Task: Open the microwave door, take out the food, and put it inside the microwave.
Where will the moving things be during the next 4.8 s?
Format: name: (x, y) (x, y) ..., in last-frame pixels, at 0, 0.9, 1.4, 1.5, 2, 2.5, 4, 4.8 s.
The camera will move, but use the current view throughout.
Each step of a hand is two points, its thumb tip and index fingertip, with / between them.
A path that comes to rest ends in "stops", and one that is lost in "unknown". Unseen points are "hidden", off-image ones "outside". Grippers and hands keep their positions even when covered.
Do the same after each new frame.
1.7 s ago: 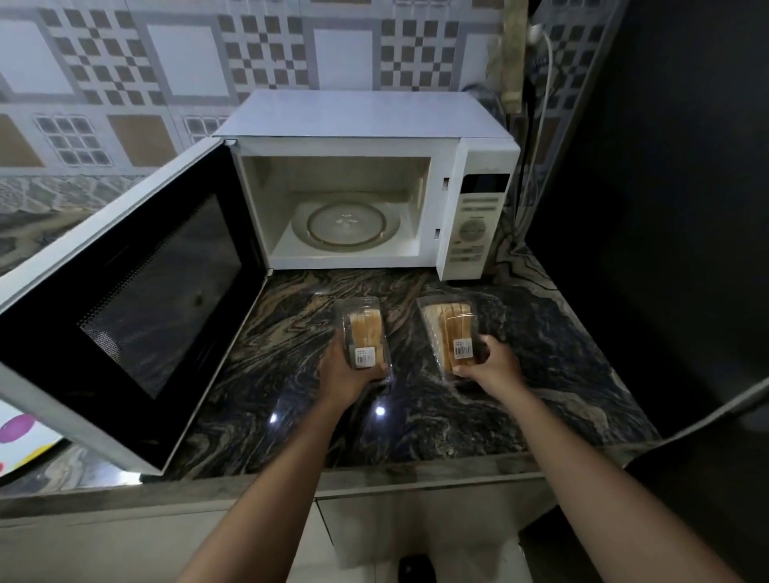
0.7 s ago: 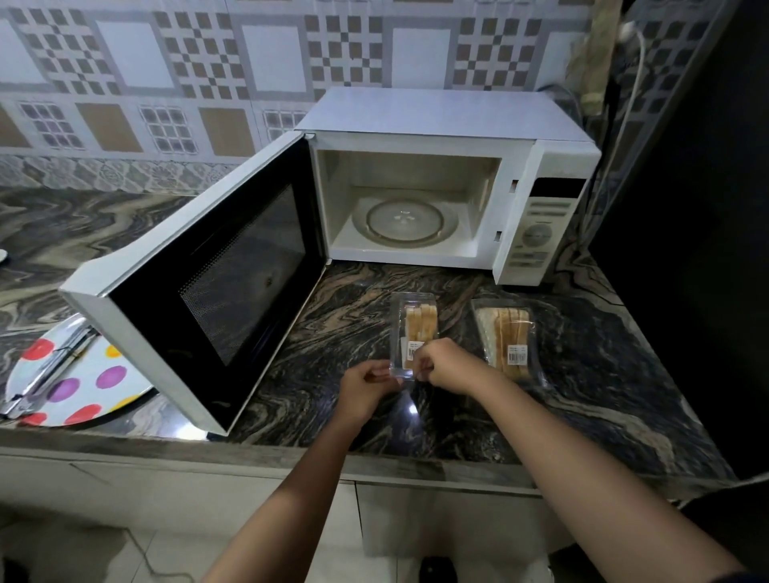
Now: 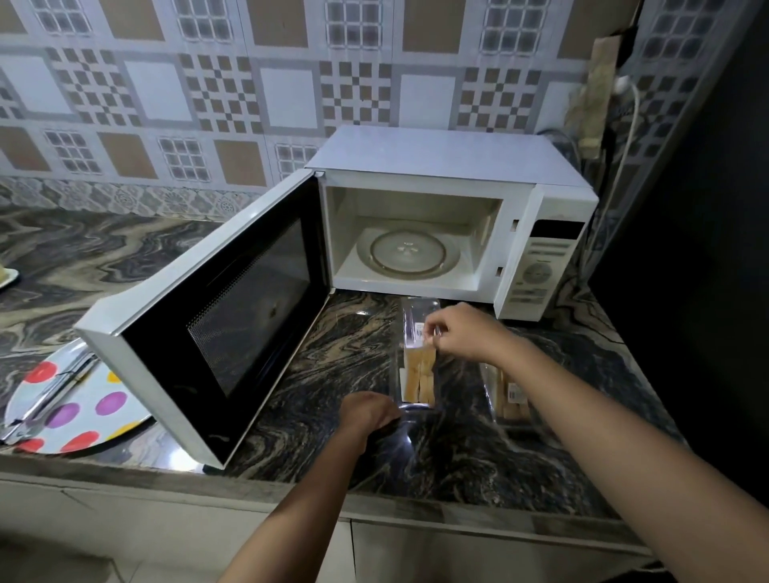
triangular sandwich: (418, 374) (419, 378) (419, 376) (420, 375) (440, 379) (513, 364) (421, 246) (420, 240)
left hand: (405, 409)/(400, 405) (398, 410)/(398, 403) (400, 408)/(400, 402) (398, 403)/(399, 397) (385, 377)/(395, 382) (406, 400)/(416, 407) (379, 314)/(372, 296) (369, 395)/(357, 386)
right hand: (430, 339)/(425, 344) (385, 345)/(414, 339) (405, 338)/(418, 336) (402, 339)/(417, 332) (417, 352)/(448, 340) (495, 343)/(520, 338) (408, 216)/(420, 216) (479, 301)/(482, 308)

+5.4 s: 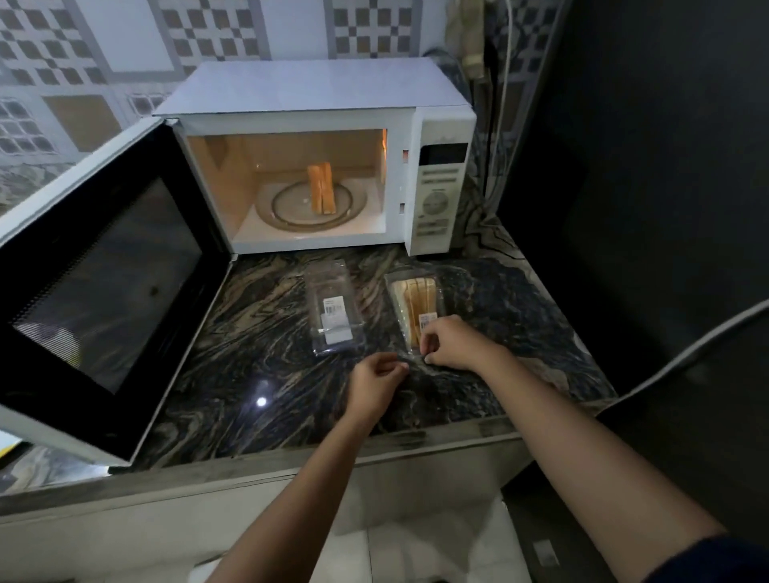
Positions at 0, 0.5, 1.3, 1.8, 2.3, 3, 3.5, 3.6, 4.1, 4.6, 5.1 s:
clear plastic sandwich container: (417, 310) (416, 308) (421, 316) (420, 312) (417, 306) (419, 300) (408, 301) (406, 295) (419, 295) stops
triangular sandwich: (416, 305) (416, 305) (416, 305) (416, 305) (420, 313) (410, 310) (433, 312) (448, 311) (523, 294) (441, 249) (330, 207)
left hand: (406, 367)/(398, 360) (420, 360)/(416, 352) (425, 364)/(415, 356) (422, 362)/(414, 354) (422, 359)/(422, 353) (423, 362)/(420, 352) (418, 352)/(415, 347) (416, 349)/(412, 345) (420, 340)/(413, 342) (385, 384)/(375, 358) (284, 353)/(276, 332)
right hand: (428, 357)/(423, 358) (428, 352)/(424, 354) (423, 335)/(415, 337) (438, 246)/(429, 249) (410, 295)/(429, 282) (397, 309)/(405, 305) (421, 309)/(441, 288) (437, 310)/(456, 286) (511, 288)/(540, 267) (432, 246)/(456, 223) (318, 204)/(344, 185)

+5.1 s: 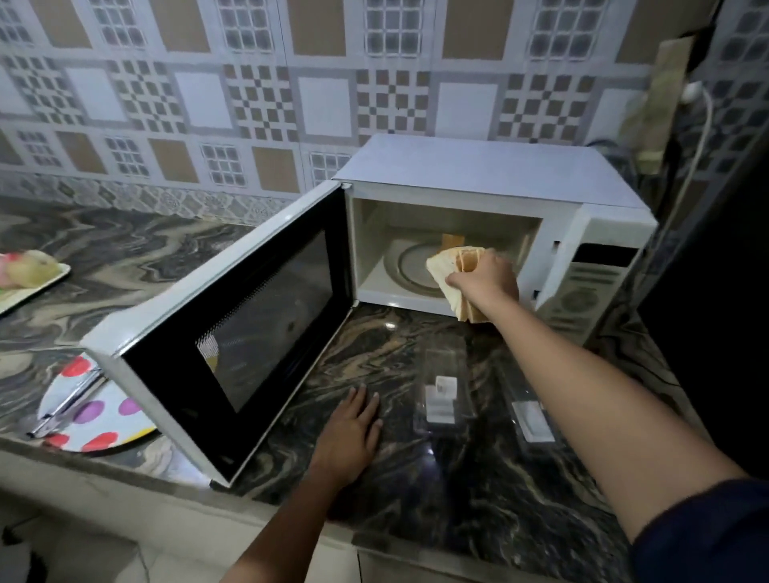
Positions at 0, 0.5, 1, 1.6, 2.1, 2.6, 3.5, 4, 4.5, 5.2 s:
triangular sandwich: (460, 281) (422, 265) (420, 256) (422, 249) (417, 250) (421, 254) stops
left hand: (381, 416)/(375, 388) (392, 354)/(396, 350) (390, 348)/(394, 337) (392, 347)/(395, 332) (389, 343)/(392, 329) (385, 367)/(381, 359) (409, 431)/(412, 431) (414, 411)/(401, 412) (535, 402)/(503, 426) (525, 458)/(520, 453)
right hand: (450, 277)/(479, 263) (441, 246)/(441, 250) (397, 261)/(419, 236) (416, 247)/(423, 231) (426, 240)/(428, 239) (445, 321)/(457, 310) (453, 429)/(454, 423) (452, 417)/(455, 416) (570, 395)/(579, 405) (570, 459)/(564, 463)

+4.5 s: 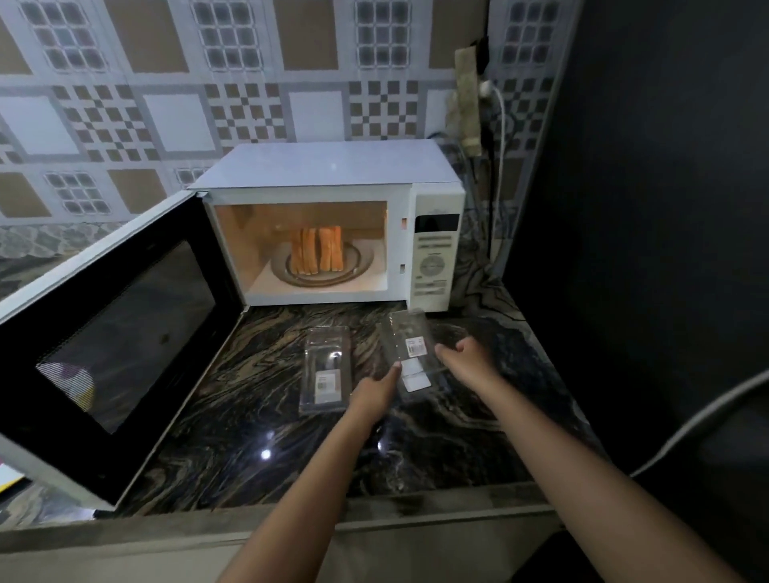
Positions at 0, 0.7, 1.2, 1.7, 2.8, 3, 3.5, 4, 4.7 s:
clear plastic sandwich container: (326, 369) (326, 369) (326, 369) (330, 368) (320, 337) (312, 275) (313, 157) (319, 152) (317, 147)
clear plastic sandwich container: (412, 355) (415, 363) (417, 368) (415, 366) (397, 324) (396, 269) (386, 154) (373, 152) (368, 146)
left hand: (404, 356)/(391, 386) (411, 408)/(405, 404) (389, 383)/(385, 386) (350, 372)/(288, 354) (344, 365)/(310, 316) (338, 302)/(295, 253) (324, 172)/(296, 151) (320, 156)/(299, 154) (307, 148)/(289, 156)
right hand: (434, 345)/(444, 351) (449, 399)/(442, 403) (449, 391)/(456, 399) (393, 374)/(439, 349) (391, 362)/(413, 308) (386, 307)/(414, 245) (371, 177)/(391, 152) (370, 164)/(387, 154) (372, 155)/(388, 151)

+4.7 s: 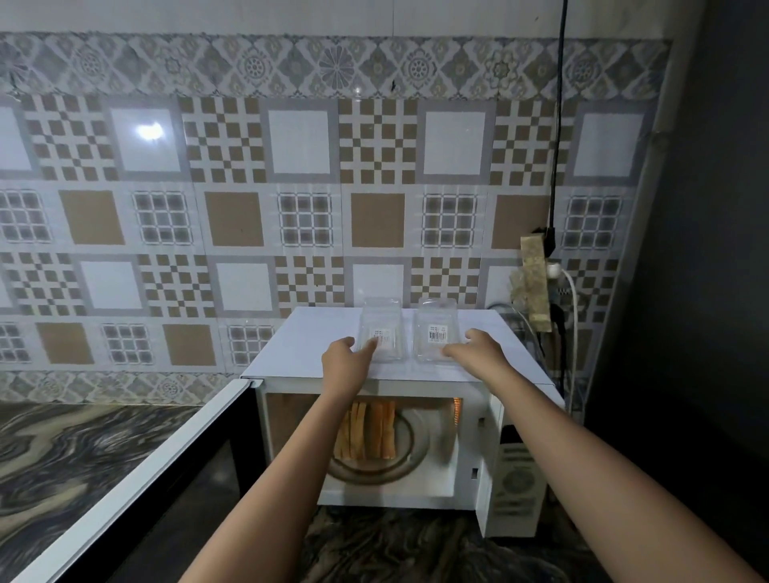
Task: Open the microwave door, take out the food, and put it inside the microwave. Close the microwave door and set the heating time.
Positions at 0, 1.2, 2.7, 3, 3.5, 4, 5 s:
white microwave door with dark window: (180, 505) (152, 570) (350, 458) stops
left hand: (374, 336)/(351, 338) outside (480, 470)/(486, 465) (479, 459)/(480, 486) (476, 450)/(479, 474) stops
right hand: (447, 348)/(461, 339) outside (488, 428)/(510, 370) (491, 420)/(509, 381) (488, 410)/(507, 383) (519, 451)/(560, 405) (510, 503)/(534, 463)

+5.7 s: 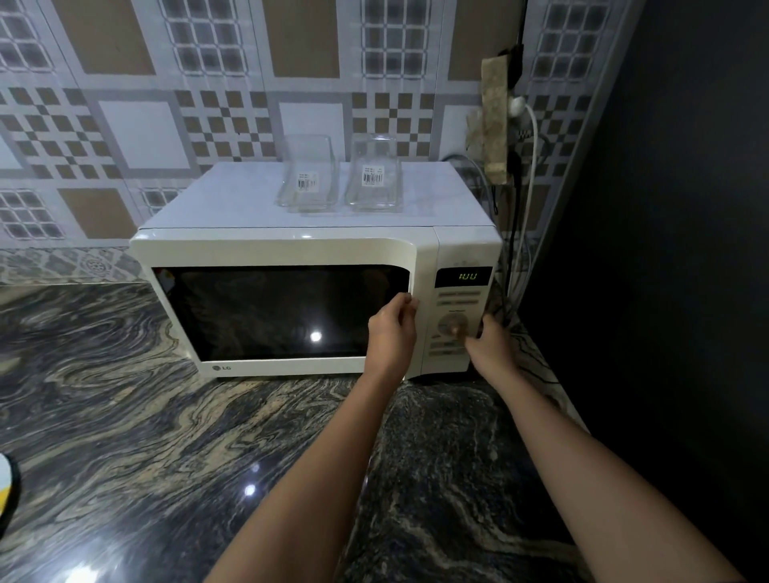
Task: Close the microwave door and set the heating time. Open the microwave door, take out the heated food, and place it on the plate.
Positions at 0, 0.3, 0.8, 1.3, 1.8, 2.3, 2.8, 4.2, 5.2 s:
left hand: (411, 301)/(418, 312) (401, 371)/(401, 365) (398, 442)/(381, 405) (399, 445)/(382, 409) (400, 445)/(381, 408) (402, 448)/(380, 409) (401, 444)/(382, 407) (426, 319)/(417, 320) (422, 302)/(419, 318)
right hand: (455, 330)/(465, 322) (464, 366)/(469, 349) (453, 428)/(462, 397) (454, 434)/(461, 402) (453, 433)/(461, 402) (450, 427)/(459, 403) (452, 352)/(463, 348) (456, 231)/(456, 208) (452, 237)/(452, 215)

